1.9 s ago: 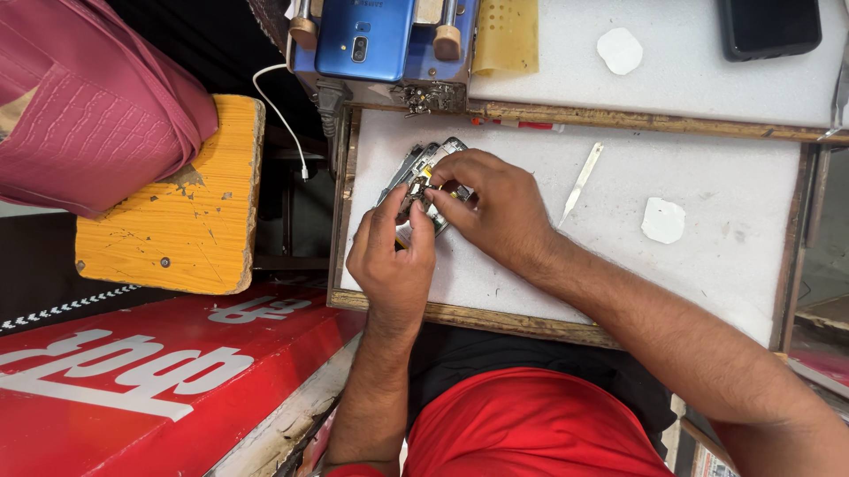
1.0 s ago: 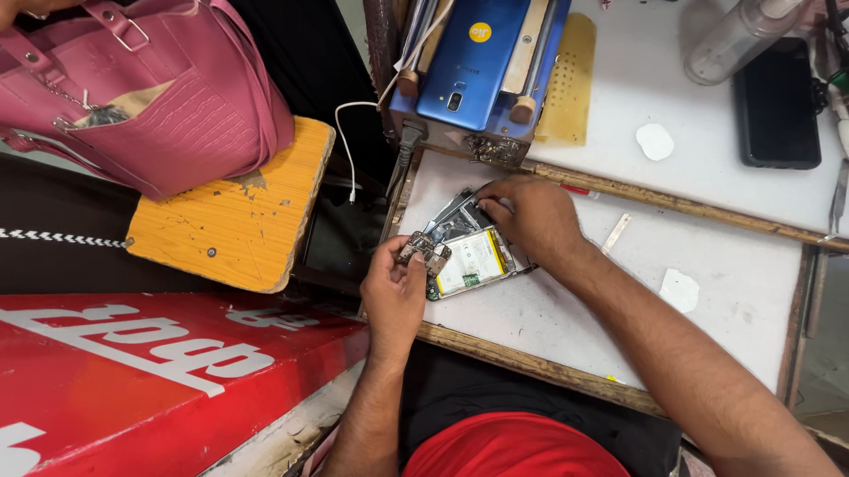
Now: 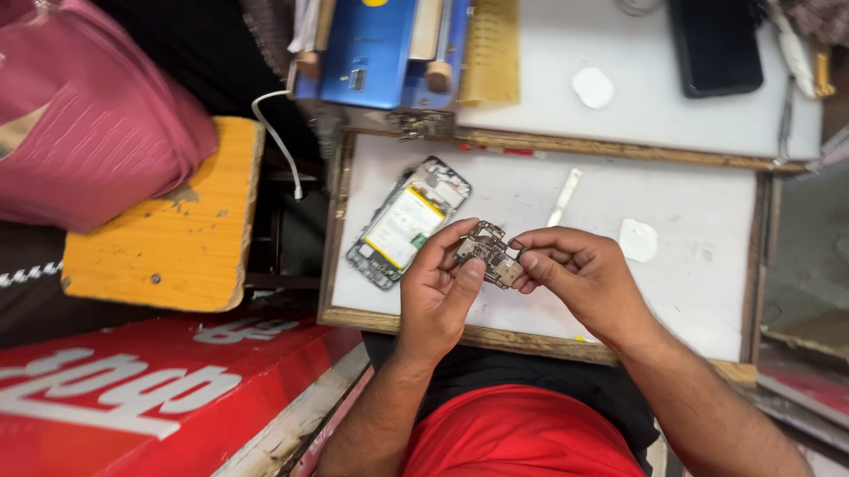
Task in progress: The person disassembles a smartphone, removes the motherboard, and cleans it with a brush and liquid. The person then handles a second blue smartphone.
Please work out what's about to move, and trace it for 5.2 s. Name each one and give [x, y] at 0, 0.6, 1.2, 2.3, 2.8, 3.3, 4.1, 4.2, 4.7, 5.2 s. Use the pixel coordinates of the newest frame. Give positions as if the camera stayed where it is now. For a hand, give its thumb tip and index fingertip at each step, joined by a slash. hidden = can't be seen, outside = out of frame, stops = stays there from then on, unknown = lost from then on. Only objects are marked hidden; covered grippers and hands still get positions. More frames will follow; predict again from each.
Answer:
phone motherboard: [491, 254] [578, 270] [579, 265] [621, 269] [607, 283] [598, 285] [608, 322] [611, 323] [619, 313] [632, 325]
small metal scalpel blade: hidden hidden hidden [498, 229] [525, 252] [562, 284] hidden hidden hidden [562, 312]
left hand: [479, 266]/[473, 225] [563, 294]/[576, 239] [571, 293]/[553, 230] [497, 243]/[484, 226] [517, 249]/[524, 232] [553, 292]/[552, 279] [574, 325]/[587, 303] [583, 336]/[595, 314] [581, 305]/[586, 287] [579, 311]/[588, 297]
right hand: [529, 260]/[515, 245] [610, 248]/[549, 243] [617, 241]/[559, 228] [622, 272]/[617, 265] [616, 286]/[587, 271] [592, 302]/[580, 263] [615, 328]/[602, 310] stops

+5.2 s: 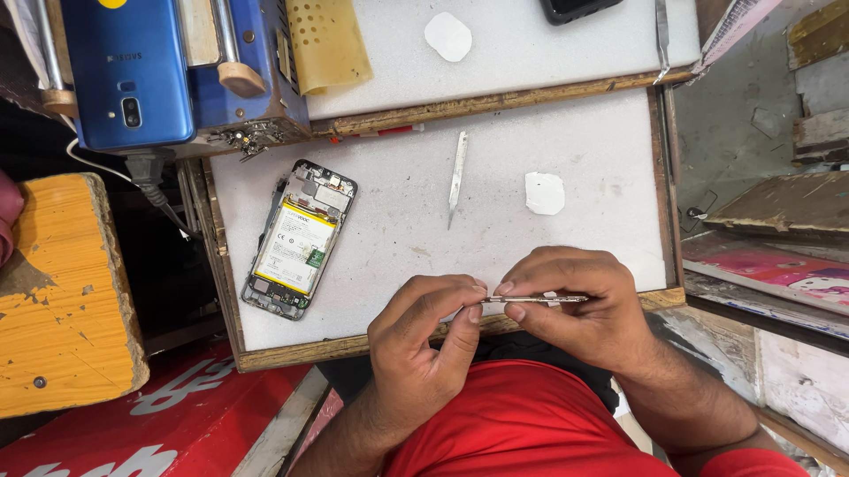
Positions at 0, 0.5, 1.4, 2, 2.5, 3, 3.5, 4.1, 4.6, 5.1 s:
phone motherboard: [535, 299] [544, 292] [544, 289] [539, 263] [538, 270] [539, 275] [551, 285] [541, 272] [540, 247] [508, 260]
small metal scalpel blade: [458, 313] hidden hidden hidden hidden hidden hidden hidden [475, 297] hidden
left hand: [476, 305]/[479, 290] [479, 312]/[481, 300] [483, 307]/[484, 288] [486, 301]/[479, 275] [486, 296]/[483, 283] [485, 296]/[482, 278] [499, 307]/[485, 299] [496, 294]/[484, 283] [477, 302]/[481, 292] [462, 268]/[461, 250]
right hand: [515, 309]/[509, 292] [530, 307]/[523, 291] [521, 303]/[521, 271] [544, 273]/[527, 240] [539, 280]/[522, 255] [542, 280]/[526, 261] [533, 295]/[528, 280] [536, 277]/[527, 270] [545, 250]/[540, 225] [524, 258]/[504, 258]

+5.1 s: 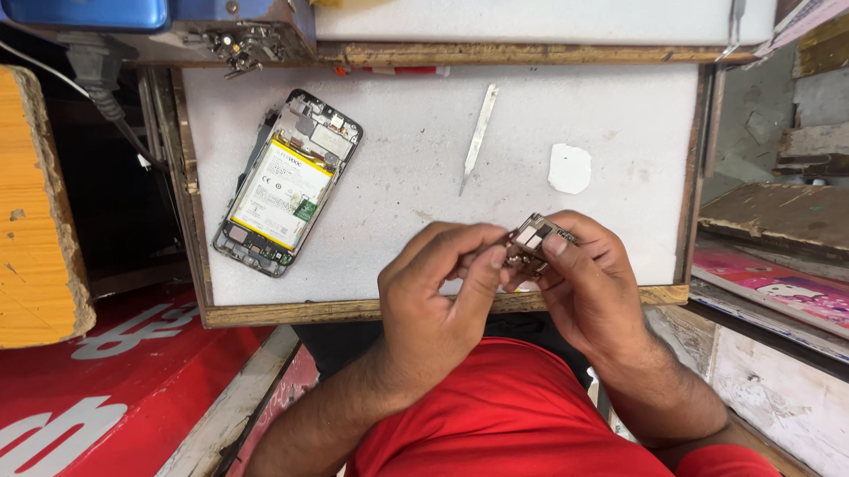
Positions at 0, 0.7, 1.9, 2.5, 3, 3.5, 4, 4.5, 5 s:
phone motherboard: [535, 244] [519, 266] [523, 249] [517, 259] [521, 252] stops
left hand: [496, 248]/[498, 228] [503, 261]/[503, 239] [476, 256]/[481, 237] [479, 248]/[485, 224] [478, 238]/[484, 215] [476, 240]/[482, 218] [478, 242]/[486, 220] stops
right hand: [553, 244]/[531, 241] [535, 264]/[516, 261] [515, 260]/[525, 228] [514, 260]/[509, 240] [510, 250]/[507, 232] stops

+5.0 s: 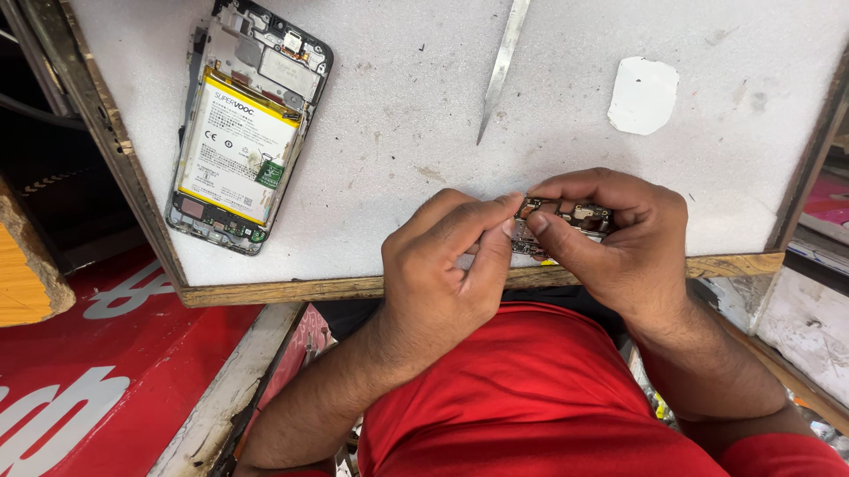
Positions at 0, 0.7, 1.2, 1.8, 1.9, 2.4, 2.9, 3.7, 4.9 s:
left hand: [503, 220]/[516, 193] [499, 226]/[520, 202] [504, 227]/[514, 200] [510, 227]/[530, 206] [511, 226]/[527, 197] [505, 228]/[513, 205] [516, 225]/[524, 205] [515, 228]/[520, 206] [523, 232]/[532, 215]
right hand: [537, 218]/[540, 195] [536, 222]/[539, 201] [539, 221]/[540, 201] [539, 223]/[545, 202] [545, 219]/[548, 196] [548, 222]/[546, 196] [547, 218]/[555, 203] [560, 214]/[556, 198] [554, 216]/[557, 201]

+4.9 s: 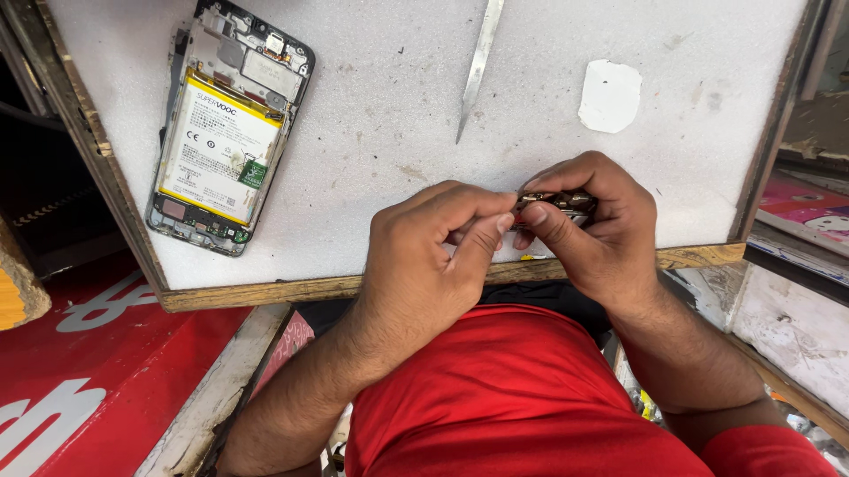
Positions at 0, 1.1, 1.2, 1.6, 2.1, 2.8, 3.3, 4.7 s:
phone motherboard: [554, 208] [556, 202] [555, 204] [548, 206] [529, 194] [541, 190] [539, 190] [537, 206]
left hand: [504, 221]/[513, 205] [505, 205]/[511, 190] [507, 208]/[516, 188] [503, 208]/[511, 187] [467, 192]/[458, 169] [511, 180]/[501, 159] [512, 176]/[507, 161] [515, 223]/[511, 213]
right hand: [534, 206]/[537, 192] [532, 195]/[535, 184] [531, 195]/[534, 184] [541, 194]/[529, 179] [534, 195]/[525, 158] [523, 201]/[524, 149] [524, 201]/[532, 145] [522, 224]/[526, 214]

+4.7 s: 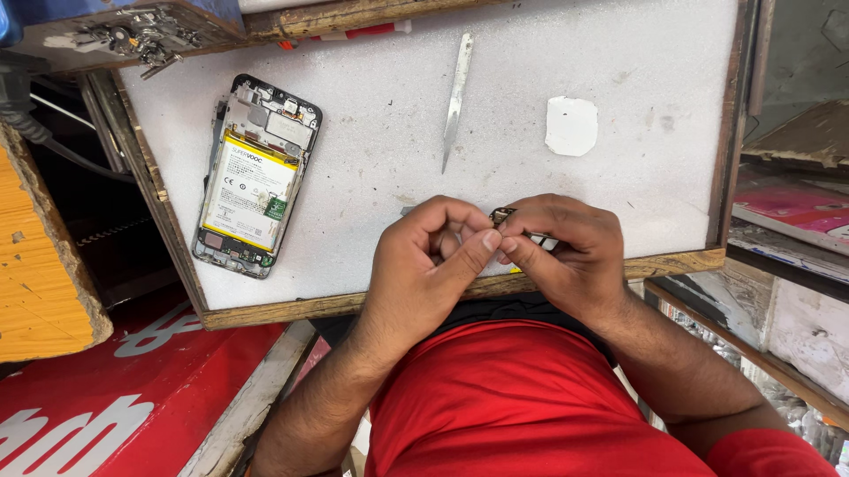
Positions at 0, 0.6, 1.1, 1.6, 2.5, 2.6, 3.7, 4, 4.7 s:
phone motherboard: [515, 225] [523, 234] [538, 220] [541, 220] [505, 235] [503, 236] [500, 240] [521, 219] [603, 115]
left hand: [493, 240]/[491, 233] [499, 231]/[494, 211] unknown
right hand: [502, 241]/[506, 233] [521, 235]/[506, 217] [528, 226]/[525, 225] [536, 221]/[535, 189] [525, 260]/[520, 182] [526, 260]/[518, 185] [524, 267]/[518, 187] [549, 226]/[534, 178] [601, 102]/[589, 66]

